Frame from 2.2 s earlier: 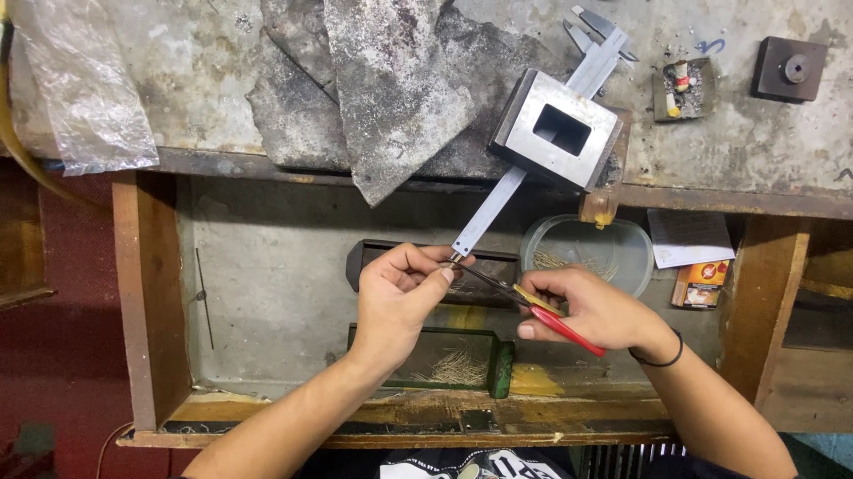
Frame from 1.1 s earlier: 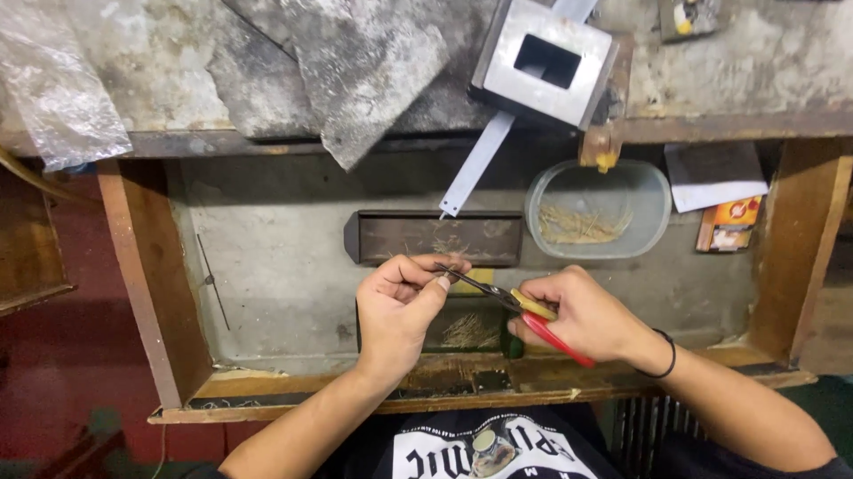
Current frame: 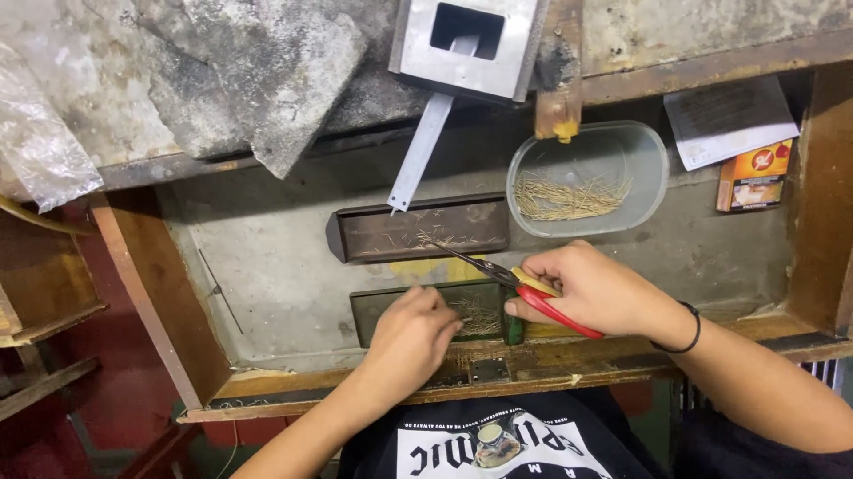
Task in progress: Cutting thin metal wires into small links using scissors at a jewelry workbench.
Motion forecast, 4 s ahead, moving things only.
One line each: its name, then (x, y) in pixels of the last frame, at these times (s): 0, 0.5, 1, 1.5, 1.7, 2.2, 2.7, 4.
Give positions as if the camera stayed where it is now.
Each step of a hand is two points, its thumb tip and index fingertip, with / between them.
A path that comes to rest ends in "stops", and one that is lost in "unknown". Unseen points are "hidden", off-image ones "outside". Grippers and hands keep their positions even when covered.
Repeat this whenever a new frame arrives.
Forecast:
scissors with red and yellow handles: (517, 281) (703, 258) (773, 219) (788, 198) (795, 191) (752, 200) (654, 162) (625, 215)
small bunch of thin metal wires: hidden hidden hidden hidden hidden hidden (611, 182) (594, 193)
left hand: (457, 323)/(452, 325) (516, 249)/(533, 238) (564, 187)/(569, 192) (569, 187)/(578, 188) (567, 185)/(574, 189) (587, 192)/(585, 192) (601, 184)/(604, 183) (588, 186)/(594, 185)
right hand: (509, 306)/(556, 300) (639, 283)/(638, 270) (686, 244)/(677, 227) (700, 232)/(685, 220) (705, 227)/(690, 215) (691, 196)/(702, 190) (633, 200)/(662, 190) (590, 208)/(632, 202)

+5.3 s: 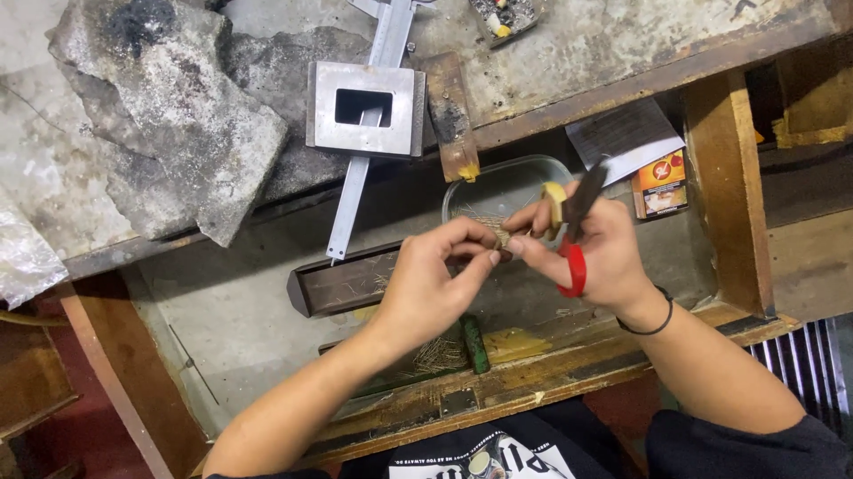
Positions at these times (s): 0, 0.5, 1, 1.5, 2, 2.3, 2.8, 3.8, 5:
scissors with red and yellow handles: (570, 224) (530, 250) (429, 274) (395, 246) (383, 241) (418, 241) (463, 253) (468, 262) (449, 273)
small bunch of thin metal wires: (501, 245) (489, 256) (391, 309) (361, 299) (355, 291) (351, 281) (343, 273) stops
left hand: (496, 253)/(505, 242) (486, 268)/(494, 261) (389, 315)/(387, 307) (364, 309)/(364, 307) (358, 301)/(360, 300) (349, 292)/(349, 297) (345, 286)/(336, 297) (340, 282)/(332, 293) (339, 279)/(335, 285)
right hand: (510, 248)/(535, 238) (496, 254)/(518, 253) (401, 301)/(408, 290) (369, 297)/(377, 280) (355, 296)/(363, 276) (380, 280)/(398, 264) (422, 275)/(441, 270) (430, 280)/(448, 270) (428, 307)/(443, 289)

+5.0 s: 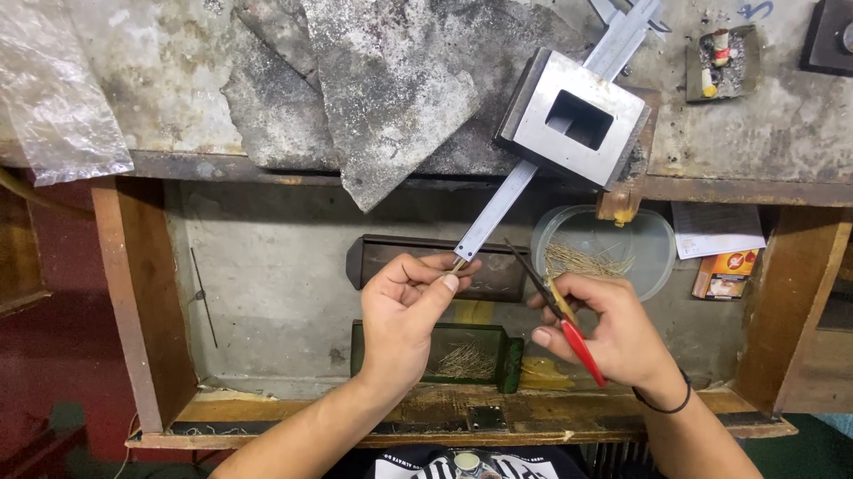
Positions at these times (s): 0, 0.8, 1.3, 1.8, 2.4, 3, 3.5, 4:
scissors with red and yellow handles: (557, 306) (555, 299) (535, 315) (525, 306) (523, 305) (521, 305) (517, 320) (507, 340)
small bunch of thin metal wires: (457, 267) (458, 268) (458, 269) (457, 269) (457, 269) (457, 269) (460, 285) (450, 314)
left hand: (454, 278)/(446, 283) (457, 280)/(449, 284) (456, 279)/(448, 283) (456, 280)/(448, 282) (457, 279)/(450, 281) (457, 280)/(449, 282) (459, 295)/(451, 301) (453, 318)/(443, 324)
right hand: (528, 333)/(540, 317) (518, 315)/(530, 288) (524, 351)/(545, 341) (515, 345)/(537, 334) (514, 343)/(530, 333) (509, 343)/(526, 332) (510, 351)/(539, 353) (508, 367)/(531, 372)

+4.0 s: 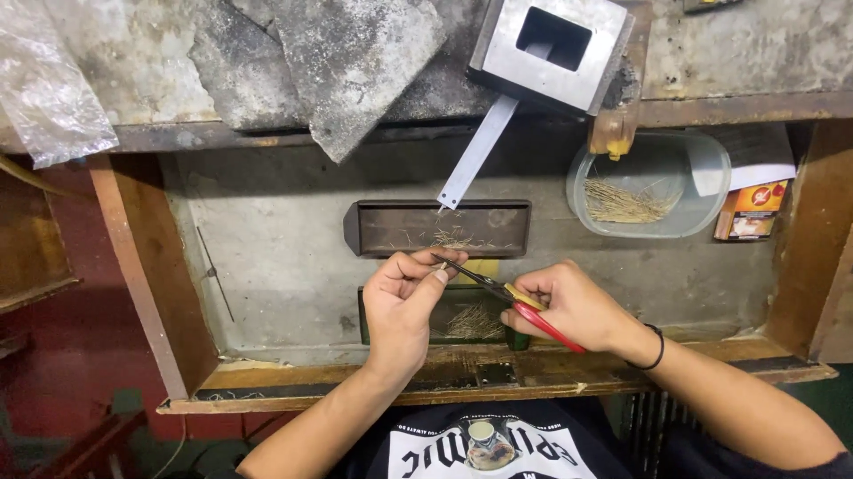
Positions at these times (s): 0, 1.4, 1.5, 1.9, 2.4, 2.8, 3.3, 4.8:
scissors with red and yellow handles: (508, 293) (621, 300) (714, 292) outside outside outside outside (773, 212)
left hand: (446, 270)/(436, 277) (522, 308)/(533, 297) (558, 275)/(564, 271) (610, 204)/(611, 210) (604, 200)/(609, 206) (600, 190)/(619, 190) (594, 200)/(600, 210) (683, 218)/(700, 207)
right hand: (510, 319)/(534, 323) (610, 324)/(655, 314) (669, 309)/(690, 290) (790, 269)/(758, 264) (797, 263)/(766, 261) (799, 252)/(773, 250) (804, 254)/(782, 249) (719, 213)/(746, 209)

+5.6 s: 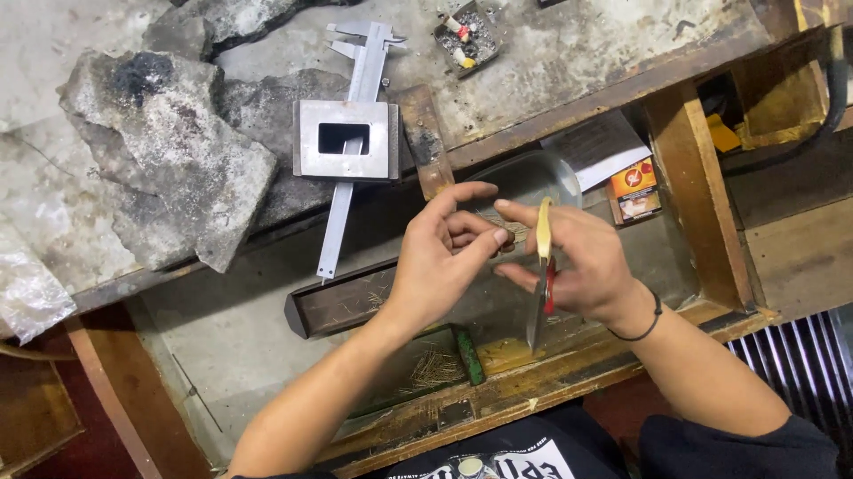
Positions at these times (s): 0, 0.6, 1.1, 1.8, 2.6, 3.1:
scissors with red and yellow handles: (544, 273) (532, 291) (523, 290) (406, 294) (415, 268) (413, 268)
small bunch of thin metal wires: (508, 239) (497, 259) (470, 275) (366, 327) (372, 310) (371, 312)
left hand: (501, 233)/(495, 187) (489, 261)/(485, 205) (464, 284)/(461, 227) (366, 331)/(362, 318) (367, 322)/(371, 323) (368, 321)/(369, 312)
right hand: (497, 263)/(526, 253) (483, 268)/(510, 272) (472, 288)/(492, 283) (368, 324)/(377, 311) (374, 306)/(392, 293) (373, 304)/(390, 292)

